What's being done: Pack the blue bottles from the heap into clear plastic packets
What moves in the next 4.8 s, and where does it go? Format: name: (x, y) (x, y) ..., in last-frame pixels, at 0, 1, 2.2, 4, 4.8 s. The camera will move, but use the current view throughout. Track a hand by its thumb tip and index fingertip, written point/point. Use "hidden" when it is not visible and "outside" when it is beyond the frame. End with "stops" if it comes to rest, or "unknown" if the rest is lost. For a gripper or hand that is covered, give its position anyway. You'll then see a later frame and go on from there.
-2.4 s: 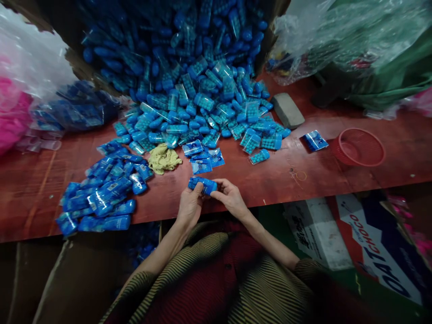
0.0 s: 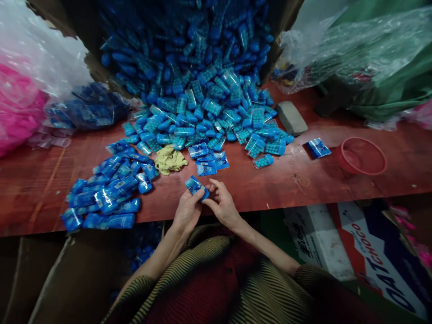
pile of packed blue bottles: (110, 189) (110, 189) (110, 189) (125, 195) (130, 264)
left hand: (206, 189)/(205, 186) (207, 188)/(206, 187) (124, 187)/(142, 179) (123, 151)/(120, 145) (53, 238)/(66, 233)
right hand: (203, 199)/(207, 180) (209, 189)/(211, 183) (210, 176)/(208, 170) (136, 198)/(130, 171) (119, 268)/(101, 257)

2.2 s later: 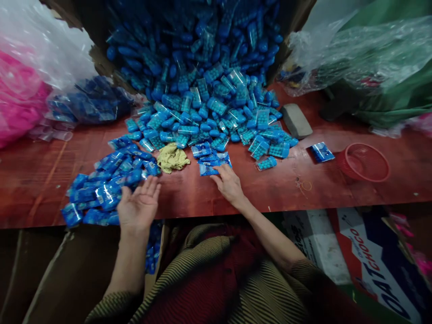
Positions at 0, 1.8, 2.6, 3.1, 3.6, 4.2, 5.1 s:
pile of packed blue bottles: (108, 185) (123, 192) (126, 262) (140, 247) stops
left hand: (126, 184)/(144, 177) (125, 147)/(122, 141) (52, 232)/(65, 228) (72, 216)/(77, 211) unknown
right hand: (212, 175)/(211, 169) (137, 195)/(131, 168) (118, 265)/(100, 253) (102, 227)/(99, 210) (163, 209)/(159, 203) (168, 172)/(164, 159) (211, 156)/(211, 156)

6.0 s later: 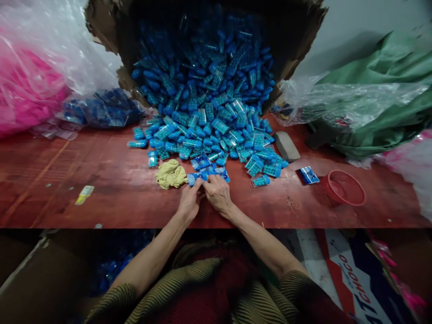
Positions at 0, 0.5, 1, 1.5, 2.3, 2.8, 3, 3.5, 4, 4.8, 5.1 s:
blue printed plastic packet: (196, 179) (201, 185) (194, 193) (198, 186) (201, 189) (199, 194) (198, 191) (214, 191) (207, 196) (211, 199) (208, 200)
blue bottle: (261, 181) (261, 181) (261, 181) (261, 181) (261, 181) (261, 181) (261, 181) (261, 181) (247, 186) (237, 190) (237, 190)
left hand: (203, 179)/(202, 181) (208, 186)/(203, 188) (200, 192)/(197, 193) (203, 181)/(199, 188) (209, 189)/(204, 191) (206, 191)/(201, 193) (205, 190)/(201, 193) (221, 189)/(215, 192) (210, 194)/(205, 201) (212, 197)/(211, 199) (208, 194)/(206, 195)
right hand: (204, 182)/(203, 183) (208, 182)/(208, 190) (215, 176)/(213, 170) (224, 177)/(220, 172) (219, 181)/(222, 172) (213, 180)/(212, 175) (215, 182)/(221, 169) (220, 186)/(217, 193) (250, 189)/(250, 183) (221, 195)/(221, 183) (215, 196)/(215, 185)

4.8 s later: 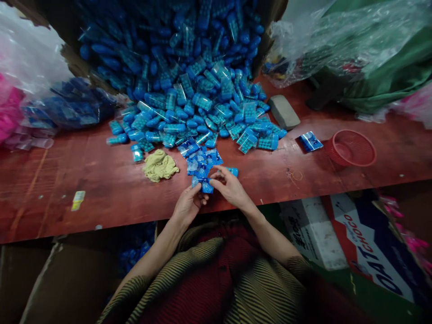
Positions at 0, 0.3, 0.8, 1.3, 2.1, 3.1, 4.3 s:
blue printed plastic packet: (203, 185) (200, 188) (200, 188) (194, 185) (198, 183) (200, 182) (203, 184)
blue bottle: (229, 172) (229, 172) (229, 172) (226, 170) (216, 185) (214, 186) (207, 187)
left hand: (203, 183)/(204, 185) (198, 182)/(198, 183) (197, 184)/(197, 185) (189, 179)/(192, 183) (191, 175)/(194, 182) (194, 174)/(195, 179) (206, 184)/(210, 179)
right hand: (212, 180)/(212, 167) (206, 182)/(205, 170) (205, 181)/(206, 170) (225, 175)/(223, 166) (213, 190)/(211, 180) (209, 190)/(209, 179) (210, 196)/(215, 168)

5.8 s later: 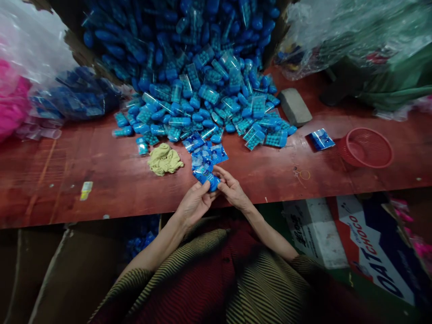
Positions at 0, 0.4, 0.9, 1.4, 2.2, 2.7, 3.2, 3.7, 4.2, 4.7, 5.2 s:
blue printed plastic packet: (207, 179) (208, 180) (202, 177) (124, 173) stops
blue bottle: (209, 181) (210, 181) (204, 178) (126, 172) stops
blue printed plastic packet: hidden hidden hidden hidden (202, 176) (204, 170) (202, 171) (204, 175) (204, 177) (202, 175) (193, 173)
blue bottle: hidden hidden hidden (255, 139) (255, 139) (255, 139) (244, 155) (224, 172) (222, 172) (218, 175) (208, 181)
left hand: (211, 179)/(216, 175) (209, 178)/(216, 175) (204, 178)/(211, 176) (187, 178)/(190, 177) (204, 168)/(202, 170) (203, 169)/(203, 172) (199, 171)/(200, 177) (200, 172)/(202, 178) (199, 171)/(200, 178) (197, 170)/(198, 176) (200, 170)/(202, 171)
right hand: (217, 183)/(213, 166) (215, 184)/(212, 165) (211, 185)/(208, 168) (209, 165)/(209, 162) (205, 167)/(207, 174) (222, 153)/(224, 159) (242, 149)/(246, 143) (227, 170)/(221, 161) (225, 177)/(222, 163) (218, 183)/(219, 167) (209, 191)/(208, 178)

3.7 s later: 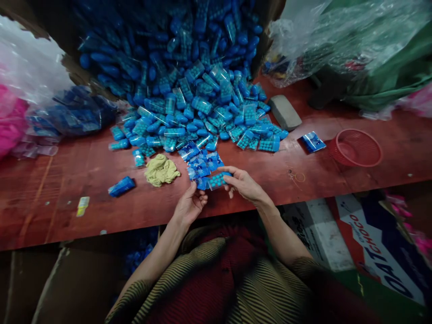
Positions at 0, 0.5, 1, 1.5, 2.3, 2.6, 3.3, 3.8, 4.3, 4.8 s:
blue printed plastic packet: (201, 184) (200, 186) (198, 184) (189, 183) (195, 184) (192, 182) (193, 184) (193, 188) (198, 191) (200, 193)
blue bottle: (219, 180) (218, 181) (214, 183) (204, 190) (204, 191) (201, 189) (203, 191) (200, 191) (203, 194) (203, 195)
left hand: (197, 181)/(199, 187) (195, 181)/(197, 188) (193, 180)/(195, 185) (197, 179)/(198, 181) (204, 186)/(207, 182) (199, 181)/(201, 180) (200, 188)/(203, 177) (201, 187)/(204, 186) (206, 194)/(209, 186) (209, 192)/(213, 192)
right hand: (222, 178)/(216, 169) (220, 185)/(218, 171) (214, 192)/(215, 176) (206, 200)/(205, 187) (210, 193)/(208, 186) (208, 196)/(207, 187) (209, 194)/(211, 175) (205, 199)/(207, 174) (209, 205)/(205, 174) (208, 201)/(205, 177)

